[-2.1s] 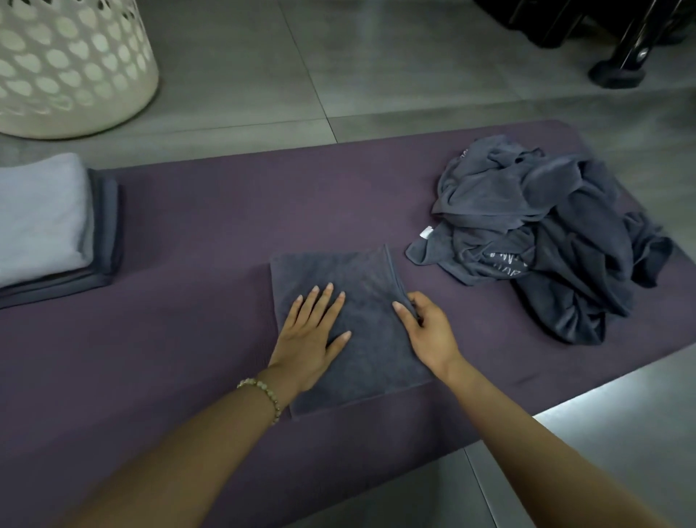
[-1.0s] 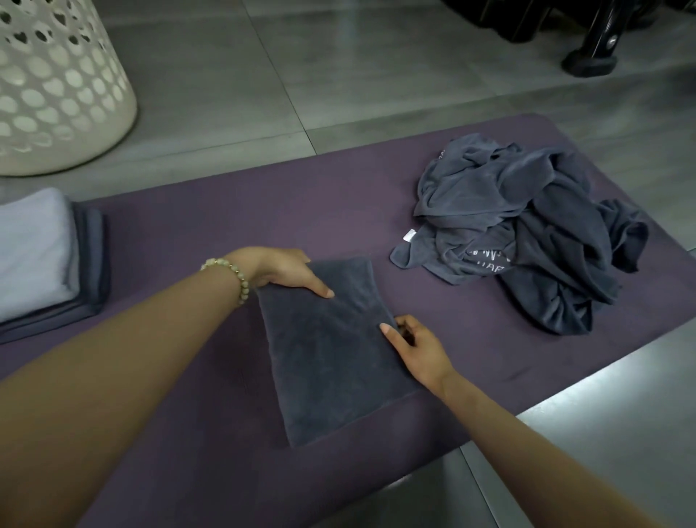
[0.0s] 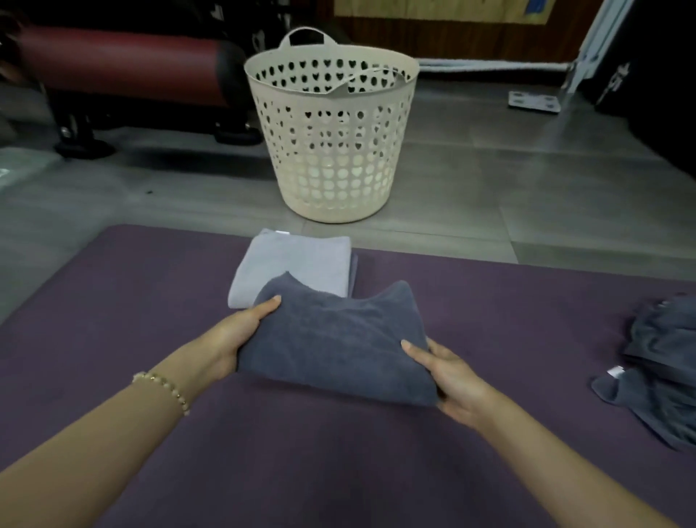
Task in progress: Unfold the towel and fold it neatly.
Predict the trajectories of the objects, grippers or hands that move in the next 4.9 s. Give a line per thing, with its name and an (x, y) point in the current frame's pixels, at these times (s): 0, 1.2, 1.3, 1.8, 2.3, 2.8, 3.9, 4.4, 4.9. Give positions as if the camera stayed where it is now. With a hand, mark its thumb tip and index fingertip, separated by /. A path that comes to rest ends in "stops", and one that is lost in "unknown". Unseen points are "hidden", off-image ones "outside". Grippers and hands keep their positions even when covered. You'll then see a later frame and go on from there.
folded dark gray towel: (337, 343) (304, 270) (308, 278) (296, 268) stops
gray towel with white CHARS logo: (669, 332) (669, 332) (669, 332) (669, 332) (669, 332) (669, 332) (692, 361) (552, 372) (500, 413)
left hand: (285, 296)/(291, 316) (252, 274)/(240, 265) (255, 278)/(244, 271) (260, 299)/(227, 274) (446, 344)/(422, 313) (618, 413)/(589, 380) (574, 364)/(557, 382) (497, 329)/(500, 347) (485, 348)/(463, 362)
right hand: (401, 343)/(391, 333) (333, 265)/(337, 235) (338, 286)/(346, 263) (372, 305)/(383, 288) (558, 377)/(565, 339) outside (634, 372)/(657, 389) (528, 361)/(528, 366) (525, 366)/(511, 371)

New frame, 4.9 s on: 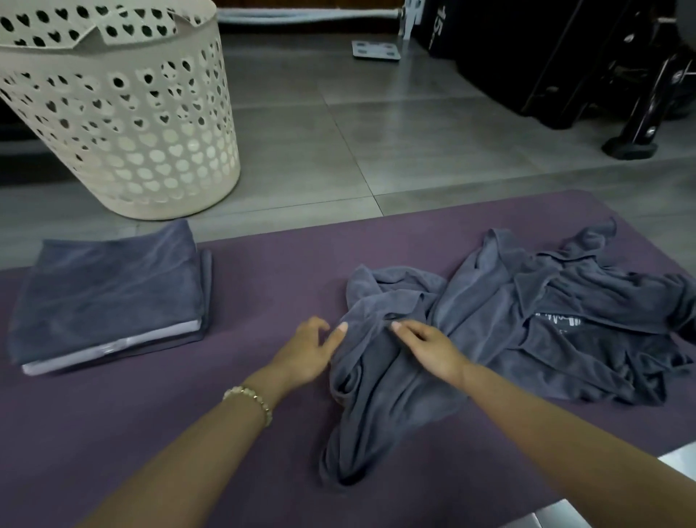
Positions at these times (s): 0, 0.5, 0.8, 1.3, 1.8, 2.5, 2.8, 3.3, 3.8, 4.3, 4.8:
gray towel with white CHARS logo: (391, 365) (406, 360) (404, 364) (471, 262) (464, 166) (164, 130) (98, 256) (11, 376) (232, 370) (296, 325) (296, 325)
crumpled gray towel: (506, 299) (506, 299) (506, 299) (506, 299) (506, 299) (506, 299) (506, 299) (506, 299) (506, 299) (441, 304) (532, 214)
left hand: (347, 319)/(336, 336) (390, 328)/(371, 359) (386, 317)/(366, 341) (417, 176)/(422, 221) outside outside outside outside/(51, 184) (278, 298)/(260, 304) (427, 289)/(373, 289) (532, 192)/(521, 185)
right hand: (388, 322)/(381, 330) (423, 350)/(466, 354) (426, 339)/(434, 359) (610, 121)/(599, 145) (595, 25)/(636, 79) (247, 98)/(246, 104) (219, 189)/(254, 218) outside/(3, 140) (351, 261)/(356, 269) (443, 301)/(468, 291) (572, 195)/(576, 183)

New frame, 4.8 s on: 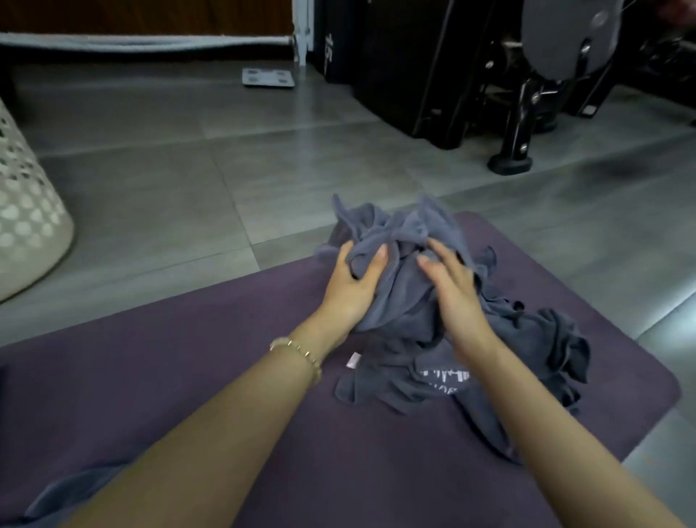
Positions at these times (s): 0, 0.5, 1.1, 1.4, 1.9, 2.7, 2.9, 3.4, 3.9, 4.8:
gray towel with white CHARS logo: (71, 495) (71, 495) outside outside outside outside outside outside outside (295, 411)
crumpled gray towel: (397, 267) (456, 286) stops
left hand: (380, 252)/(373, 241) (334, 355)/(312, 337) (45, 524)/outside (45, 525)/outside (39, 486)/outside (58, 364)/(30, 428) outside (239, 424)/(247, 442) (243, 329)/(265, 355) (387, 432)/(374, 406)
right hand: (420, 255)/(424, 238) (397, 344)/(413, 317) (108, 524)/(145, 514) outside outside outside outside/(252, 522) (181, 455)/(208, 424) (332, 384)/(308, 402) (435, 427)/(448, 426)

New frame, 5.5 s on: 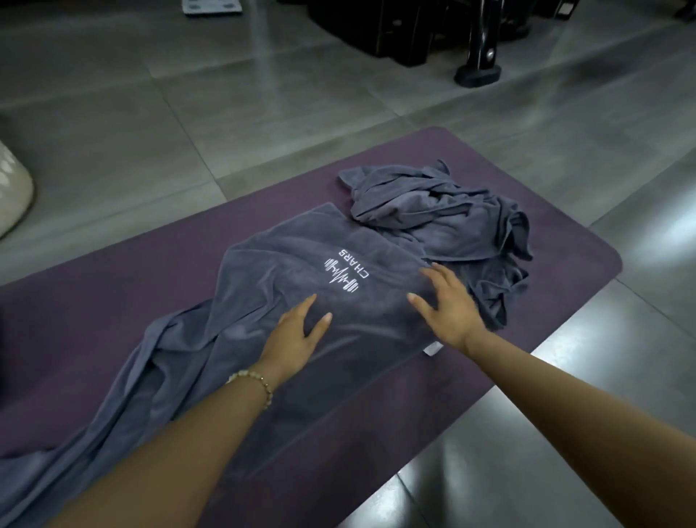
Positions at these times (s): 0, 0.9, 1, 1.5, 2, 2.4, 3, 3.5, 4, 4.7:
gray towel with white CHARS logo: (272, 327) (223, 377) (216, 377) (182, 401) (125, 436) (60, 514) (17, 524) outside (86, 426) (14, 494)
left hand: (328, 315)/(313, 293) outside outside outside outside outside outside outside outside outside
right hand: (410, 293)/(423, 268) (17, 495)/(47, 434) (15, 518)/(48, 448) outside outside outside outside outside outside/(1, 490) outside

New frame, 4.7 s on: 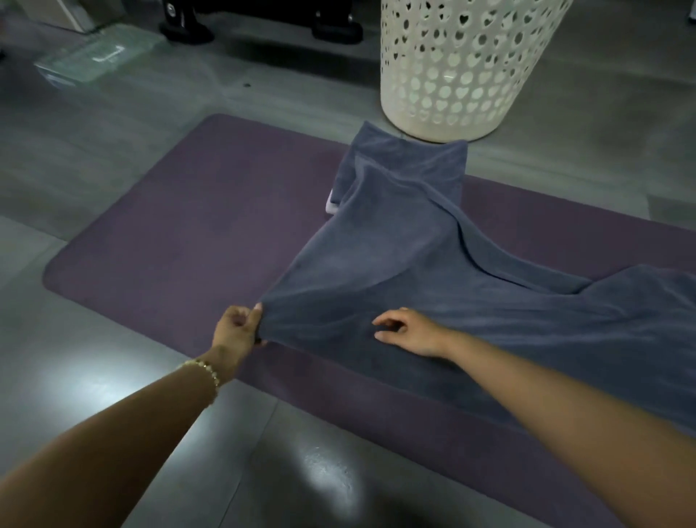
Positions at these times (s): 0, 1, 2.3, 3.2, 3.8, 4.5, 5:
gray towel with white CHARS logo: (457, 305) outside outside (645, 318) (608, 327) (589, 326) (565, 320)
left hand: (261, 304)/(254, 318) outside outside (683, 184)/(629, 227) (645, 151)/(636, 177) (658, 190)/(598, 238) (570, 223)/(529, 231)
right hand: (374, 333)/(371, 323) outside outside (685, 170)/(673, 183) (606, 214)/(613, 206) (630, 241)/(601, 262) (644, 301)/(620, 311)

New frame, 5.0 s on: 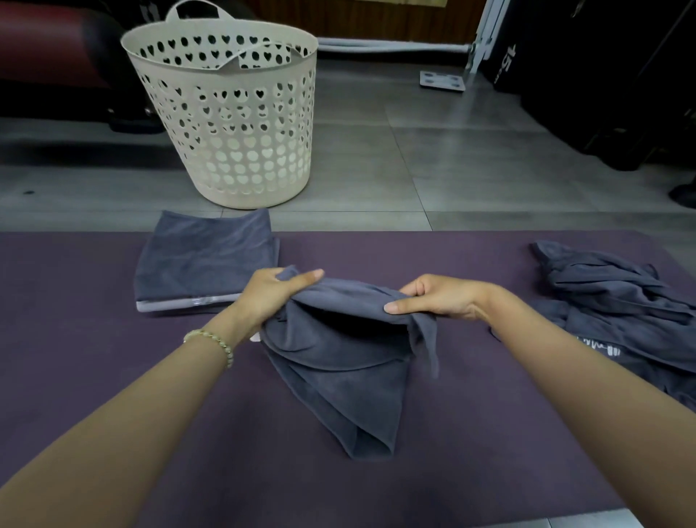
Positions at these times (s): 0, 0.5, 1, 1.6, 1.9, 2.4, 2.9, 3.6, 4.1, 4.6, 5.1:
gray towel with white CHARS logo: (348, 348) (357, 362) (363, 358) (360, 362) (359, 366) (355, 347) (354, 326) (364, 332) (406, 203) (426, 159) (403, 192)
left hand: (325, 269)/(303, 283) (382, 280)/(386, 285) (367, 275)/(354, 301) (333, 311)/(319, 308) (343, 311)/(345, 311) (349, 275)/(353, 282) (340, 219)/(346, 240) (370, 216)/(375, 240) (253, 21)/(283, 61) (283, 46)/(246, 58) (263, 4)/(269, 49)
right hand: (383, 315)/(389, 323) (378, 277)/(366, 290) (388, 279)/(387, 285) (372, 302)/(392, 318) (350, 294)/(349, 304) (366, 272)/(355, 282) (372, 235)/(371, 239) (381, 216)/(382, 216) (618, 65)/(620, 67) (634, 64)/(618, 92) (611, 62)/(594, 77)

